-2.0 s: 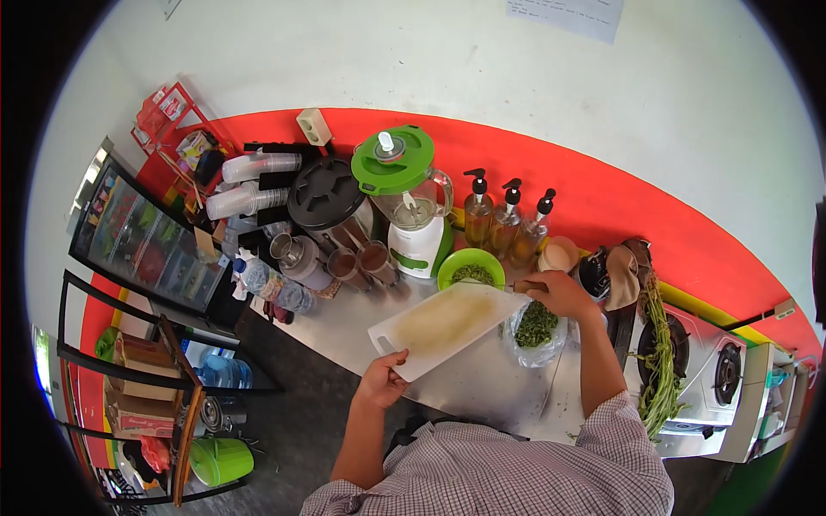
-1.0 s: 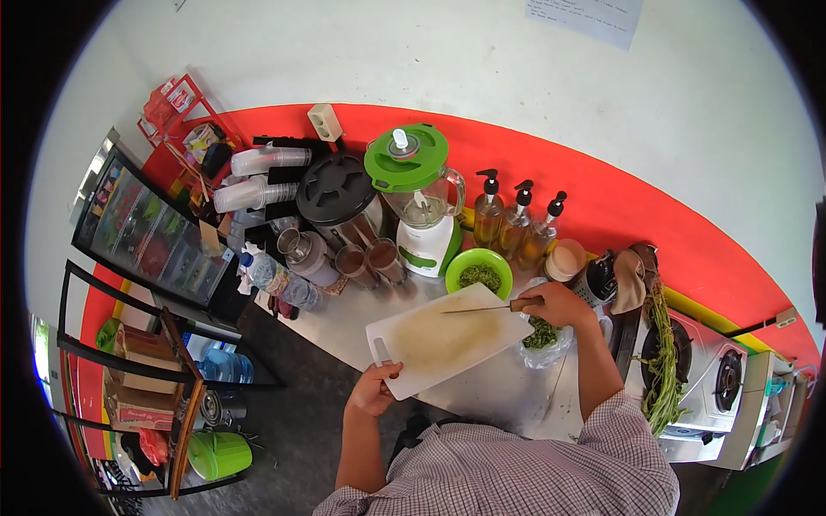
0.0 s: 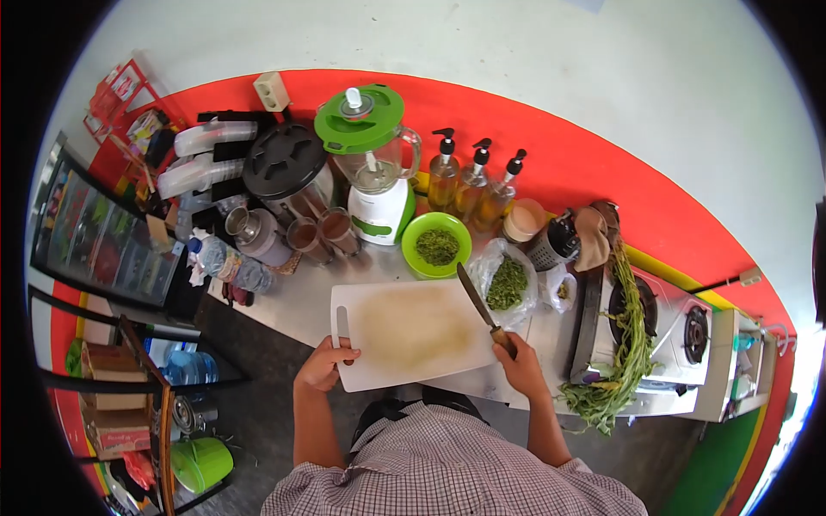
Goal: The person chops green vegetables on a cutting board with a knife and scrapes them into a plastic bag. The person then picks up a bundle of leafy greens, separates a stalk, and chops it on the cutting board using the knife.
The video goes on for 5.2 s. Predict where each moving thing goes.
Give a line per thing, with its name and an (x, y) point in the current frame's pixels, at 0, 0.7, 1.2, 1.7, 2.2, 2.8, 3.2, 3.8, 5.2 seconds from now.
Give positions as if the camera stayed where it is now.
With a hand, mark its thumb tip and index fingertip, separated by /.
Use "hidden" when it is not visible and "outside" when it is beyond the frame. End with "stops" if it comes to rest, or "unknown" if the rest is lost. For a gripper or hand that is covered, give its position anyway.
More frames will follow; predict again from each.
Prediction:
white cutting board: (413, 333) (425, 356) (422, 347) stops
wooden-handled knife: (485, 313) (484, 369) (466, 374) (471, 354) (480, 353) stops
bundle of leafy greens: (630, 338) (630, 338) (630, 338) (630, 338) (630, 338) (626, 342) (645, 339) (591, 377) (473, 380)
left hand: (357, 352)/(359, 350) (376, 348)/(378, 351) (368, 362)/(358, 368) (410, 363)/(405, 361) (542, 347)/(541, 344) (553, 340)/(552, 337) (514, 336)/(515, 333) (535, 369)/(542, 350) (464, 382)/(453, 355)
right hand: (496, 346)/(502, 338) (474, 400)/(488, 395) (459, 401)/(474, 393) (466, 387)/(483, 373) (624, 361)/(633, 357) (629, 322)/(643, 317) (651, 335)/(664, 330) (587, 399)/(612, 392) (454, 406)/(470, 398)

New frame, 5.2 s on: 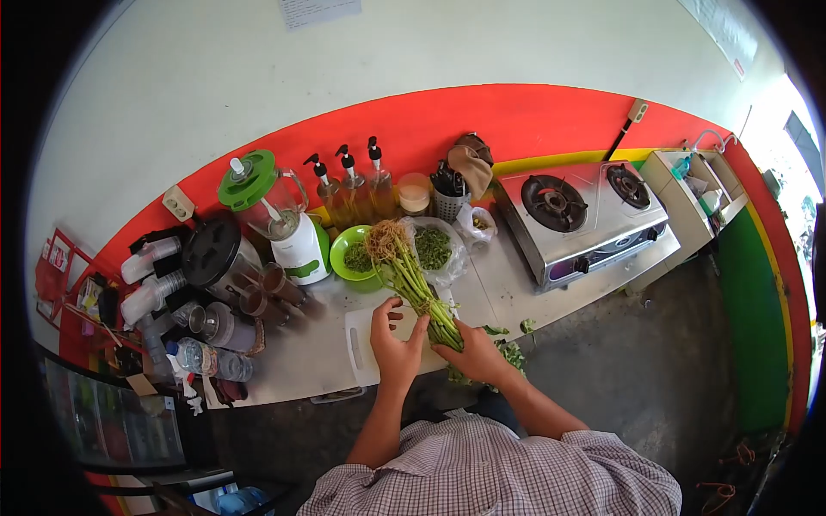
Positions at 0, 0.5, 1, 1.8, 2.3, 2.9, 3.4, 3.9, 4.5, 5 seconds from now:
left hand: (425, 318)/(402, 301) (417, 325)/(413, 322) (389, 317)/(386, 314) (398, 320)/(392, 319) (385, 327)/(393, 328) (383, 318)/(385, 321) (399, 320)/(397, 312) (405, 329)/(411, 323) (419, 330)/(422, 323) (419, 320)/(420, 305)
right hand: (437, 347)/(449, 337) (439, 344)/(454, 327) (431, 358)/(444, 342) (428, 352)/(438, 341) (436, 352)/(440, 340) (436, 354)/(441, 340) (445, 348)/(452, 332) (444, 349)/(449, 330) (448, 352)/(455, 333) (454, 347)/(463, 331)

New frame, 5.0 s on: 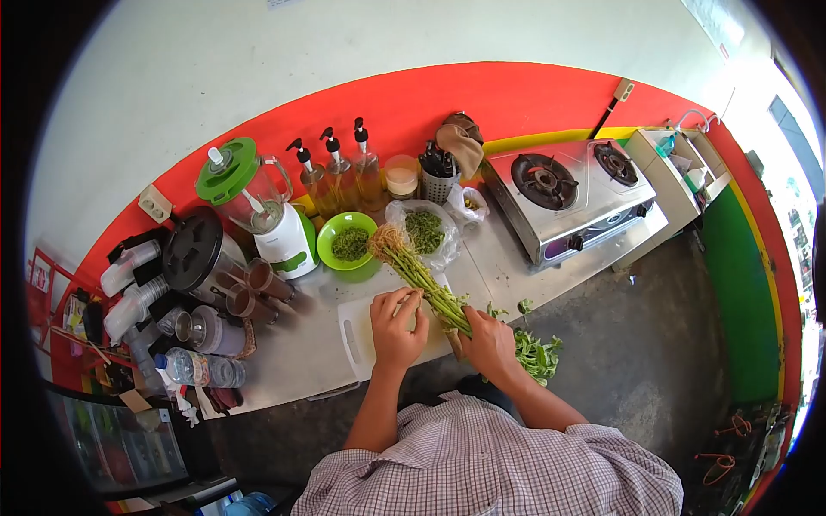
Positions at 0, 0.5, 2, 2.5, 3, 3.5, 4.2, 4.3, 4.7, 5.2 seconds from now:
bundle of leafy greens: (456, 313) (445, 311) (493, 303) (567, 296) (562, 301) (519, 269) (500, 253) (500, 257) (510, 262) (509, 263)
small green leaf sprig: (524, 307) (524, 307) (524, 307) (524, 307) (527, 305) (483, 297) (424, 289) (427, 289) (409, 306) (408, 306)
left hand: (421, 308)/(422, 291) (420, 309)/(416, 307) (375, 307)/(376, 311) (473, 303)/(469, 302) (522, 310)/(525, 303) (485, 301)/(482, 296) (427, 294)/(423, 289) (432, 292)/(427, 288) (409, 308)/(403, 304) (461, 253)/(466, 250)
right hand: (459, 333)/(467, 316) (450, 330)/(453, 311) (493, 322)/(500, 308) (570, 303)/(577, 294) (576, 298)/(581, 294) (530, 266)/(538, 255) (497, 236)/(508, 227) (496, 242)/(508, 228) (507, 264)/(518, 234) (486, 284)/(478, 270)

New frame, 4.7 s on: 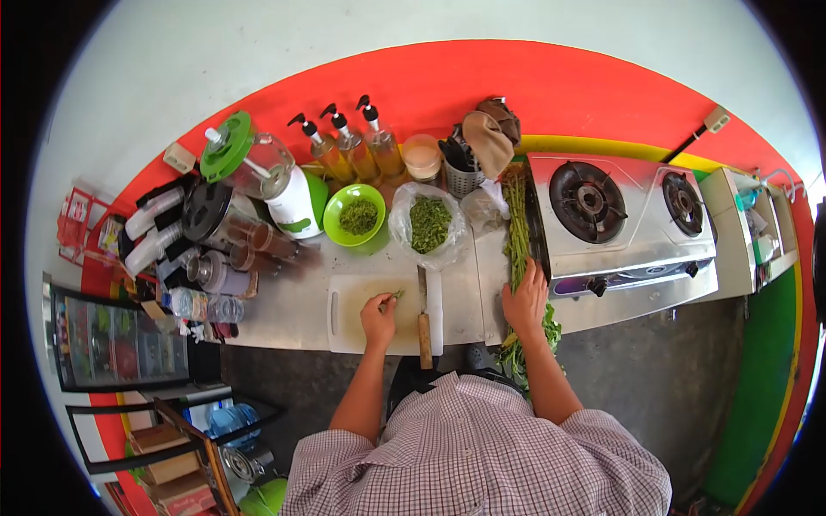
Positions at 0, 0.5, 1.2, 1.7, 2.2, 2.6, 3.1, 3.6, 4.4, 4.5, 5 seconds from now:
single leafy stalk: hidden hidden hidden hidden hidden hidden hidden hidden (613, 290) (625, 298) (673, 321)
small white plastic bag of scraps: (484, 209) (484, 209) (489, 201) (469, 234) (469, 247) (480, 242) (495, 240) stops
left hand: (393, 299)/(389, 293) (440, 272)/(451, 268) (503, 215)/(497, 206) (457, 232)/(455, 218) (469, 239)/(457, 222) (467, 246)/(459, 238) (483, 244)/(474, 224) (489, 259)/(492, 235) (567, 342)/(564, 318) (564, 344)/(562, 321) (546, 342)/(552, 319)
right hand: (506, 287)/(529, 258) (461, 310)/(461, 291) (534, 272)/(531, 265) (474, 237)/(472, 236) (479, 259)/(475, 246) (492, 242)/(499, 233) (515, 251)/(524, 247) (537, 254)/(543, 254) (613, 298)/(611, 296) (623, 305)/(621, 302) (671, 325)/(666, 320)

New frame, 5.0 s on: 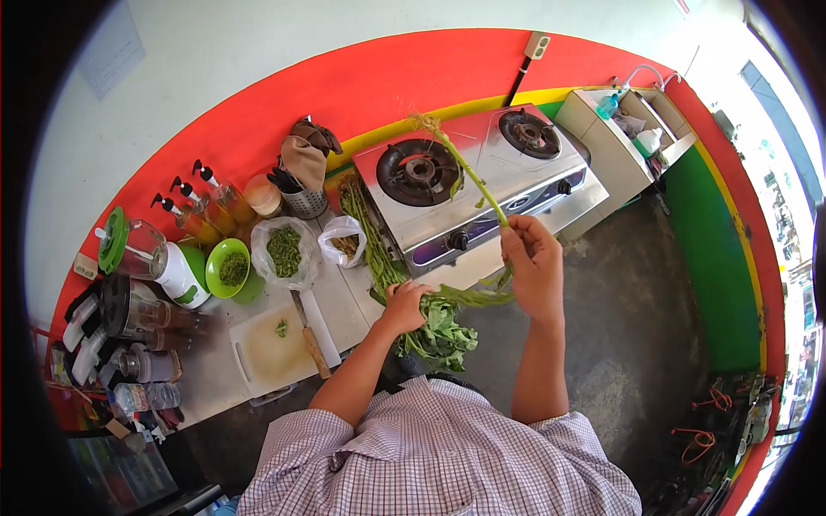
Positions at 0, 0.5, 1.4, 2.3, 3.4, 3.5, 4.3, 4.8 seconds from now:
wooden-handled knife: (310, 334) (310, 334) (304, 331) (313, 345) (330, 302) (348, 288) (383, 269) (322, 298)
single leafy stalk: (505, 226) (402, 255) (218, 364) (233, 363) (235, 361) (231, 359) (242, 348) (223, 359)
left hand: (431, 313)/(429, 290) (388, 271)/(405, 258) (230, 349)/(230, 349) (284, 339)/(283, 330) (305, 318)/(304, 311) (316, 307)/(314, 298) (335, 251)/(333, 242) (272, 342)/(265, 333)
right hand: (502, 230)/(498, 229) (405, 262)/(402, 260) (304, 350)/(314, 328) (318, 368)/(330, 364) (335, 330)/(346, 327) (351, 316)/(361, 314) (384, 287)/(391, 290) (334, 319)/(343, 317)

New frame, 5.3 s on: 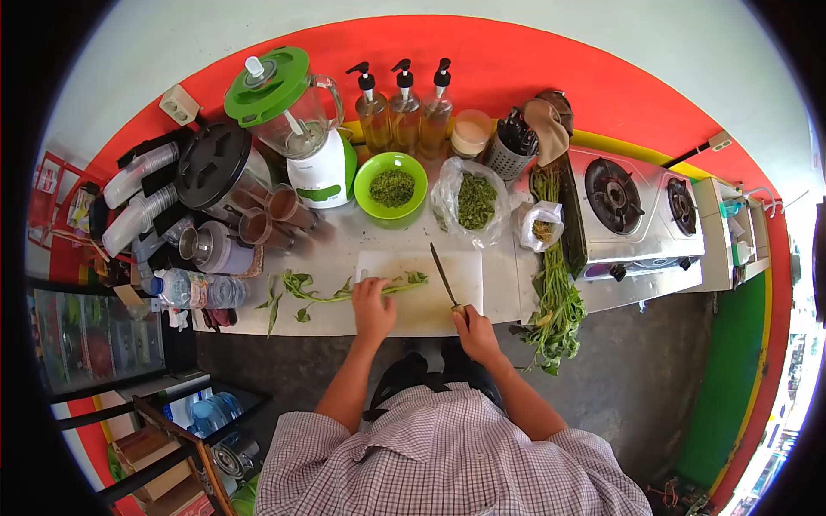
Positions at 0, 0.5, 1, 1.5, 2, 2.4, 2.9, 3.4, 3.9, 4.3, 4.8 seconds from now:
wooden-handled knife: (449, 290) (451, 291) (446, 288) (440, 297) (440, 303) (440, 304) (438, 305) stops
small green leaf sprig: (416, 277) (432, 291) (424, 294) (430, 288) stops
left hand: (387, 294)/(386, 282) (431, 297)/(434, 289) (423, 301)/(426, 291) stops
right hand: (455, 315)/(461, 315) (450, 314)/(461, 314) (447, 312)/(456, 313) (443, 323)/(456, 322) (444, 333)/(455, 330) (447, 336)/(456, 330) (443, 339)/(451, 334) (444, 347)/(453, 331) (442, 337)/(451, 328) stops

